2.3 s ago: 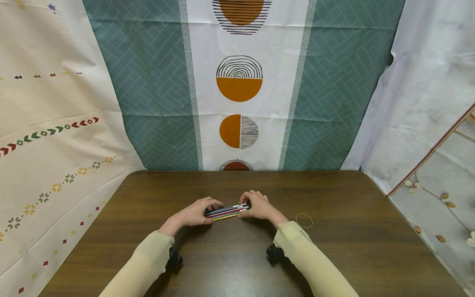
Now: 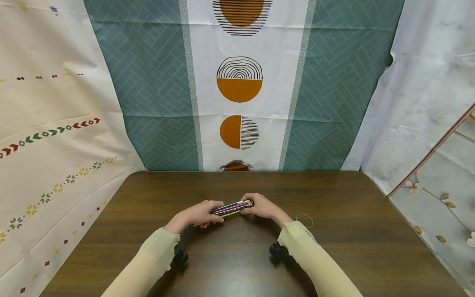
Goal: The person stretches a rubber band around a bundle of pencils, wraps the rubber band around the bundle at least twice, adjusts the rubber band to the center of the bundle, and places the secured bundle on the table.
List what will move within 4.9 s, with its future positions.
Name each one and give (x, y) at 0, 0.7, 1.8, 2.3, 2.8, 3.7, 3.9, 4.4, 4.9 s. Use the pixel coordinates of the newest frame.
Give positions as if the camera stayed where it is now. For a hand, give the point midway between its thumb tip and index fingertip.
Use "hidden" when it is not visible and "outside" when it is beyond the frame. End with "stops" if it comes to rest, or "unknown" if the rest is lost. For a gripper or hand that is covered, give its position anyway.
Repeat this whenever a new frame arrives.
bundle of pencils: (229, 210) (228, 210) (235, 205) (239, 199) (237, 204) (237, 203) (237, 203) (240, 202) (244, 206)
left hand: (221, 220) (226, 217) (233, 213) (231, 201) (232, 214) (235, 211) (234, 212) (237, 211) (243, 214)
right hand: (239, 210) (235, 203) (248, 192) (248, 188) (248, 192) (242, 187) (242, 192) (246, 195) (249, 194)

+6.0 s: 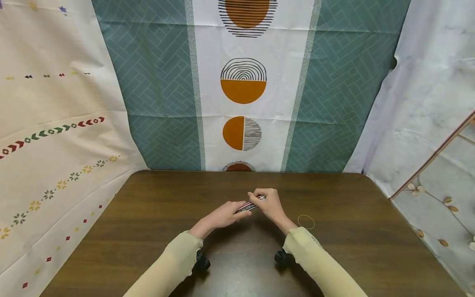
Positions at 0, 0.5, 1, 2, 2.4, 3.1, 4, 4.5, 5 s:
yellow rubber band: (306, 222) (306, 222) (306, 222) (306, 222) (306, 222) (305, 218) (305, 212) (302, 210) (301, 211)
right hand: (248, 199) (244, 195) (247, 203) (292, 204) (305, 216) (303, 212) (309, 210) (301, 209) (299, 208)

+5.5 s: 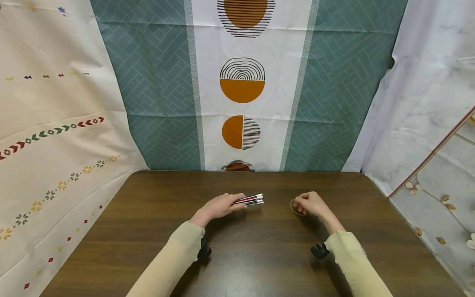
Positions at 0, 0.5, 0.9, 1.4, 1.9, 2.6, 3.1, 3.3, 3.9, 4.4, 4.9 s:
bundle of pencils: (247, 200) (249, 199) (250, 198) (250, 199) (251, 199) (252, 199) (253, 199) (253, 199) (258, 200) (258, 191) (255, 187)
yellow rubber band: (296, 207) (291, 200) (288, 195) (279, 192) (267, 196) (260, 196) (258, 197) (258, 197) (262, 204) (266, 199) (262, 199)
left hand: (243, 207) (246, 206) (248, 205) (248, 206) (249, 206) (251, 206) (252, 206) (252, 206) (257, 206) (258, 197) (255, 190)
right hand: (294, 204) (288, 195) (284, 190) (272, 191) (262, 195) (256, 197) (255, 197) (255, 198) (262, 203) (264, 207) (260, 216)

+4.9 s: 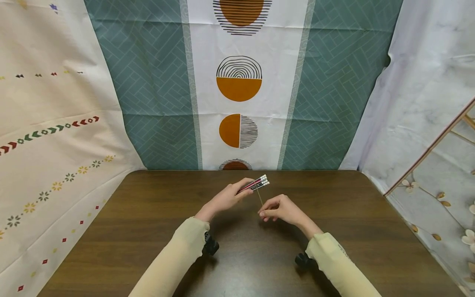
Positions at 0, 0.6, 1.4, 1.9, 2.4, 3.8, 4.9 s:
bundle of pencils: (252, 186) (250, 185) (251, 183) (251, 180) (250, 179) (255, 212) (246, 193)
yellow rubber band: (260, 198) (257, 196) (258, 190) (264, 181) (263, 182) (262, 201) (259, 188)
left hand: (253, 189) (251, 188) (252, 184) (252, 180) (250, 180) (253, 215) (247, 193)
right hand: (258, 215) (254, 212) (256, 187) (263, 177) (260, 179) (256, 187) (264, 177)

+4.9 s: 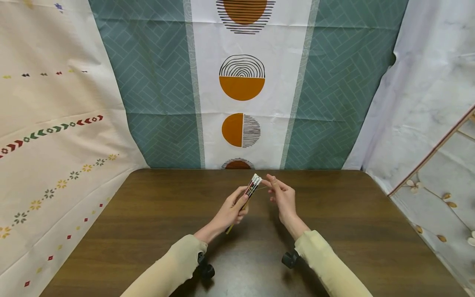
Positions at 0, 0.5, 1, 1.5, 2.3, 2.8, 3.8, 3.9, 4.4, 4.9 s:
bundle of pencils: (248, 192) (247, 190) (248, 194) (250, 201) (249, 206) (251, 206) (255, 209) (255, 207) (254, 204) (255, 203)
yellow rubber band: (261, 187) (264, 186) (263, 190) (261, 197) (261, 204) (262, 206) (257, 210) (259, 207) (265, 204) (267, 203)
left hand: (249, 193) (246, 191) (247, 195) (248, 205) (249, 211) (248, 213) (251, 216) (251, 215) (246, 208) (248, 207)
right hand: (267, 176) (261, 181) (257, 187) (254, 197) (260, 205) (260, 207) (254, 210) (255, 207) (267, 201) (266, 202)

